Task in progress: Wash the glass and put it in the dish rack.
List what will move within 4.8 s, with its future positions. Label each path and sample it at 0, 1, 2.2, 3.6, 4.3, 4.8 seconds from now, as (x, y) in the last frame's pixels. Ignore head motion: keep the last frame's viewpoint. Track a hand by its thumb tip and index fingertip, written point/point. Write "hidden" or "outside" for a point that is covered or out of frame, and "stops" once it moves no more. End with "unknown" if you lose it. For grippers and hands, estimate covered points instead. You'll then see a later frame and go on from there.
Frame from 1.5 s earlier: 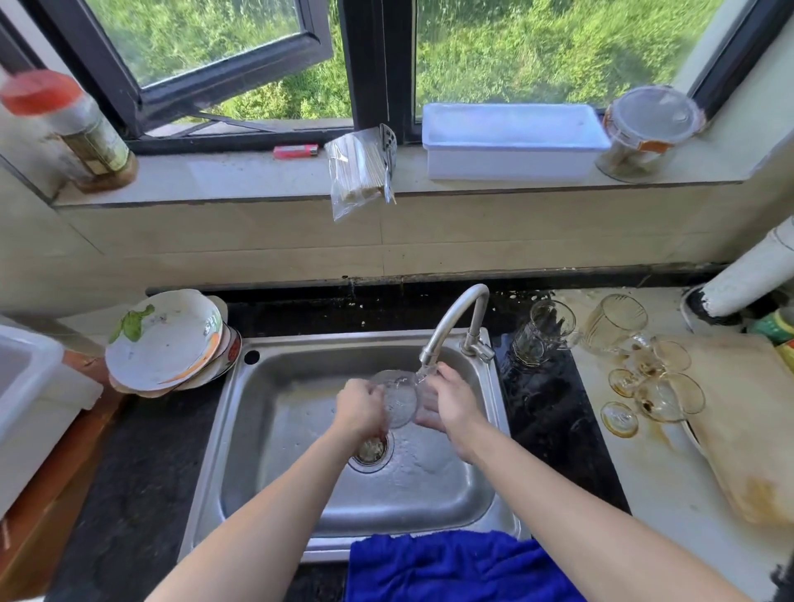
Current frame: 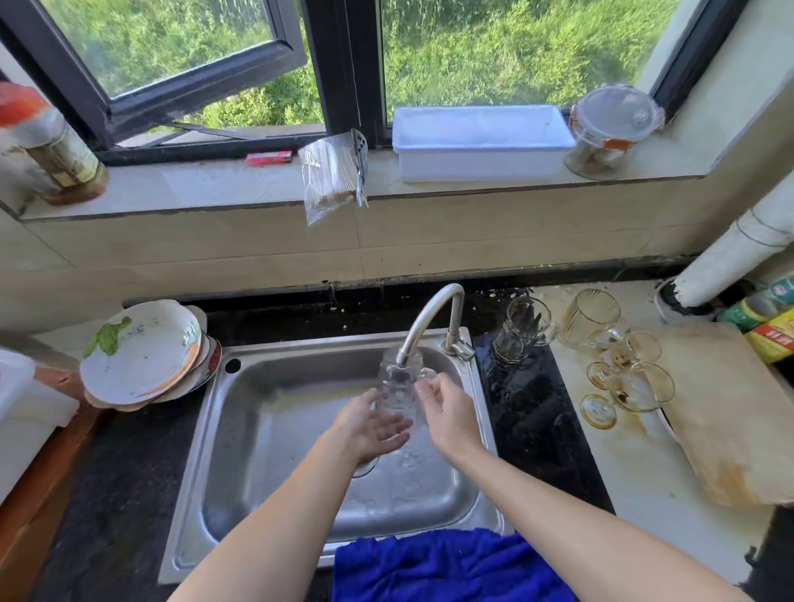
clear glass mug: (401, 380) (425, 397) (399, 396) (404, 432) outside hidden
left hand: (384, 393)/(394, 412) (393, 363)/(404, 372) (380, 351)/(408, 386) (397, 413)/(410, 428) (505, 494)/(502, 483) outside
right hand: (418, 381)/(422, 402) (444, 370)/(426, 397) (427, 372)/(417, 386) (406, 458)/(421, 434) outside unknown

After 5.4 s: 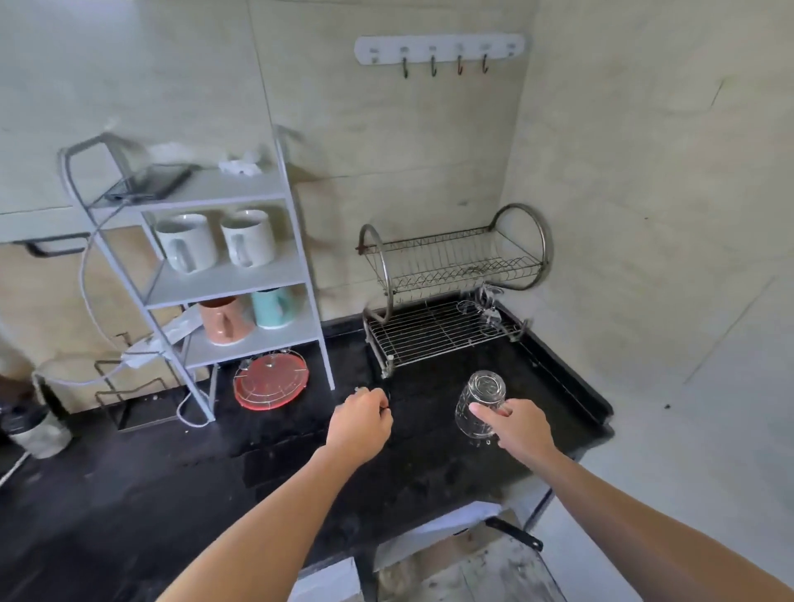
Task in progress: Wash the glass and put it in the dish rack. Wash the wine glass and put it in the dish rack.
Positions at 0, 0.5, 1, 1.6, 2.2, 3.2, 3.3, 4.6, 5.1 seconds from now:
clear glass mug: (480, 403) (483, 314) (452, 289) (448, 291) hidden hidden hidden hidden hidden
left hand: (385, 405)/(384, 408) (428, 293)/(423, 285) (416, 306)/(416, 286) (417, 315)/(420, 296) (74, 590)/(72, 586) unknown
right hand: (470, 407)/(505, 429) (477, 318)/(497, 334) (444, 297)/(459, 309) (456, 311)/(464, 307) (243, 441)/(244, 439) outside outside unknown

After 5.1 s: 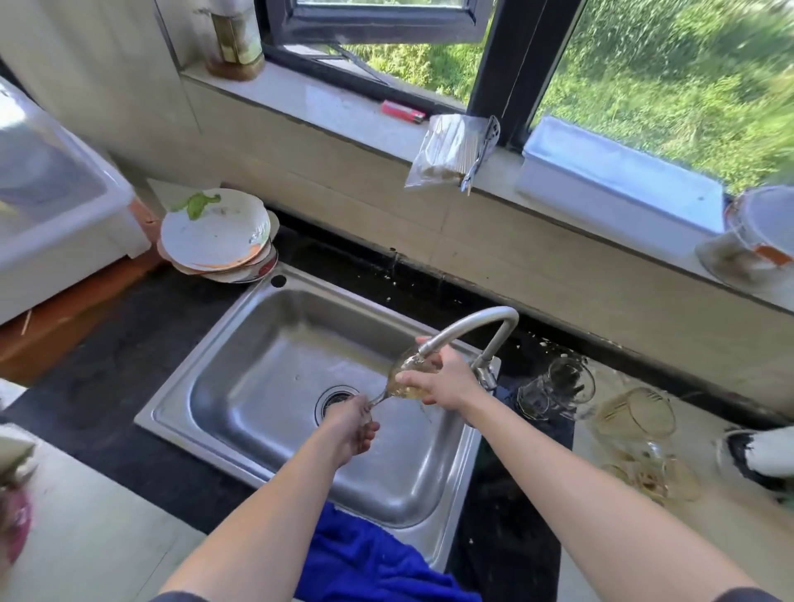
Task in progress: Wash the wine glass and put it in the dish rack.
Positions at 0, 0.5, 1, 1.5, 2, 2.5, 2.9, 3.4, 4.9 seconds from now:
large wine glass: (404, 379) (395, 383) (397, 379) (395, 384) (396, 385) (386, 368) (396, 385) (394, 379) (386, 394)
left hand: (365, 399)/(372, 413) (361, 399)/(367, 407) (364, 398)/(370, 410) (357, 404)/(359, 399) (353, 401)/(355, 401) (349, 336)/(348, 328) (356, 383)/(356, 386) (361, 372)/(362, 381) (357, 389)/(356, 395)
right hand: (395, 376)/(413, 347) (379, 379)/(398, 347) (390, 382)/(398, 342) (376, 372)/(398, 350) (389, 376)/(403, 355) (403, 366)/(402, 372) (396, 409)/(390, 398) (385, 398)/(376, 381) (384, 417)/(374, 401)

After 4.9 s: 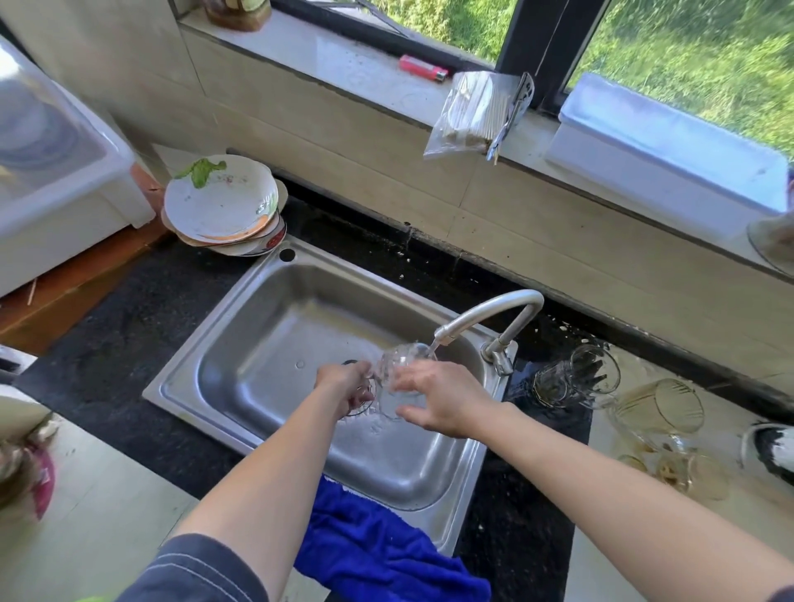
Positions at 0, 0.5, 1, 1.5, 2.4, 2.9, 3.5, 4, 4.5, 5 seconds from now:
large wine glass: (397, 376) (394, 368) (395, 373) (394, 364) (396, 371) (394, 374) (409, 375) (413, 387) (404, 362) (402, 352)
left hand: (368, 370)/(367, 377) (362, 367)/(364, 367) (363, 369)/(360, 380) (366, 361)/(362, 372) (344, 367)/(346, 366) (341, 373)/(342, 380) (361, 356)/(360, 361) (358, 360)/(359, 363) (344, 380)/(348, 383) (377, 393)/(374, 405)
right hand: (396, 403)/(386, 385) (386, 379)/(388, 390) (386, 408)/(375, 384) (388, 402)/(378, 368) (402, 359)/(398, 371) (400, 357)/(404, 372) (415, 336)/(419, 367) (393, 355)/(405, 380) (445, 326)/(415, 342) (389, 356)/(412, 310)

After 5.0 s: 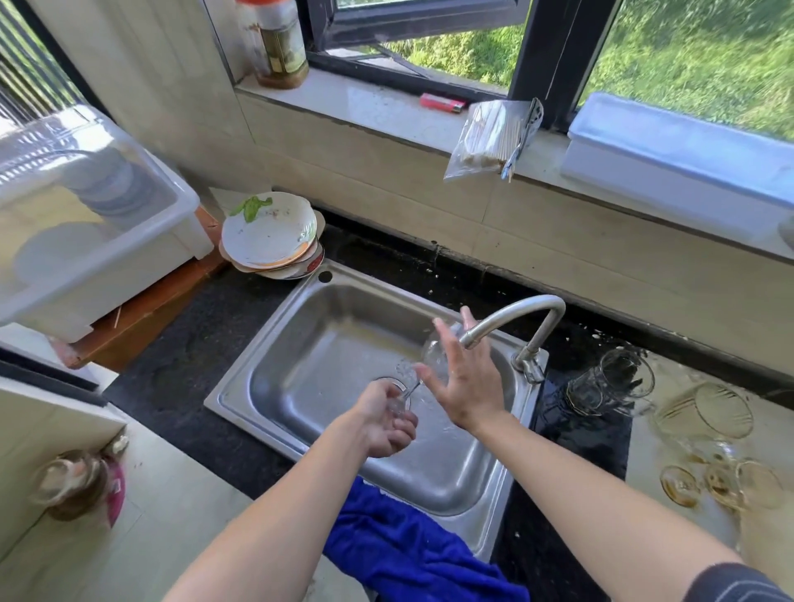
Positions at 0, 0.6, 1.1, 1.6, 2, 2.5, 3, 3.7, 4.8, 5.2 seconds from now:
large wine glass: (431, 359) (474, 366) (513, 387) (506, 390) (515, 388) (498, 391) (457, 379) (458, 367) (605, 522) outside
left hand: (408, 397)/(406, 408) (449, 367)/(434, 372) (472, 366)/(475, 366) (477, 377)/(476, 372) (455, 338)/(463, 353) (483, 352)/(494, 350) (398, 348)/(406, 340) (388, 387)/(392, 385) (488, 424)/(491, 428) outside
right hand: (418, 362)/(438, 319) (464, 379)/(490, 347) (494, 408)/(513, 364) (490, 411)/(503, 360) (518, 391)/(534, 375) (472, 422)/(486, 380) (435, 401)/(444, 381) (460, 340)/(441, 352) (587, 457)/(595, 500) outside

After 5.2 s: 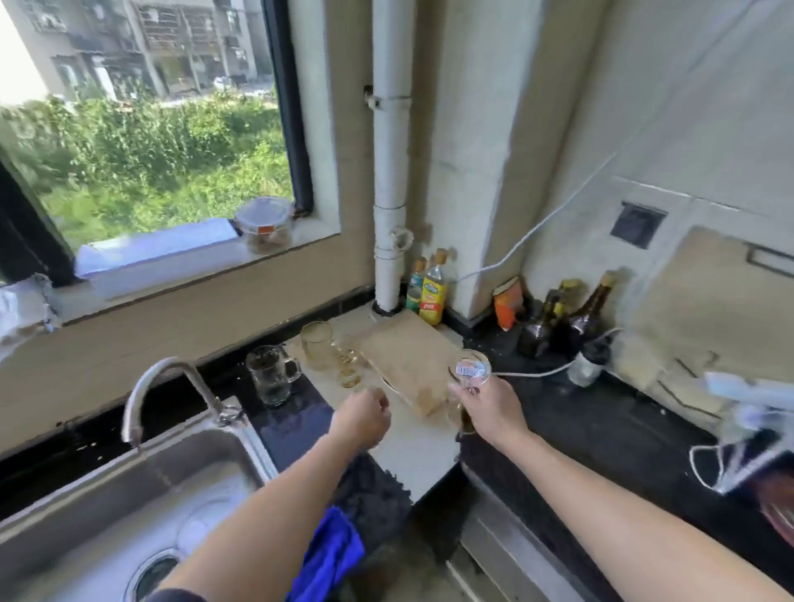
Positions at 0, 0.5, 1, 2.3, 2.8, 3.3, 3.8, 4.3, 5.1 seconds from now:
large wine glass: (465, 397) outside outside outside outside hidden hidden hidden hidden
small wine glass: (347, 364) (347, 364) (347, 364) (347, 364) (347, 364) (347, 364) (347, 364) (347, 364) (236, 429)
left hand: (382, 406)/(384, 407) outside outside outside outside (590, 586)/(572, 564) (374, 551)/(365, 542) (262, 478)/(259, 477) (198, 515)/(197, 515)
right hand: (451, 386)/(462, 404) outside outside outside outside (686, 549)/(676, 535) (452, 449)/(448, 440) (352, 372)/(365, 349) (218, 430)/(222, 409)

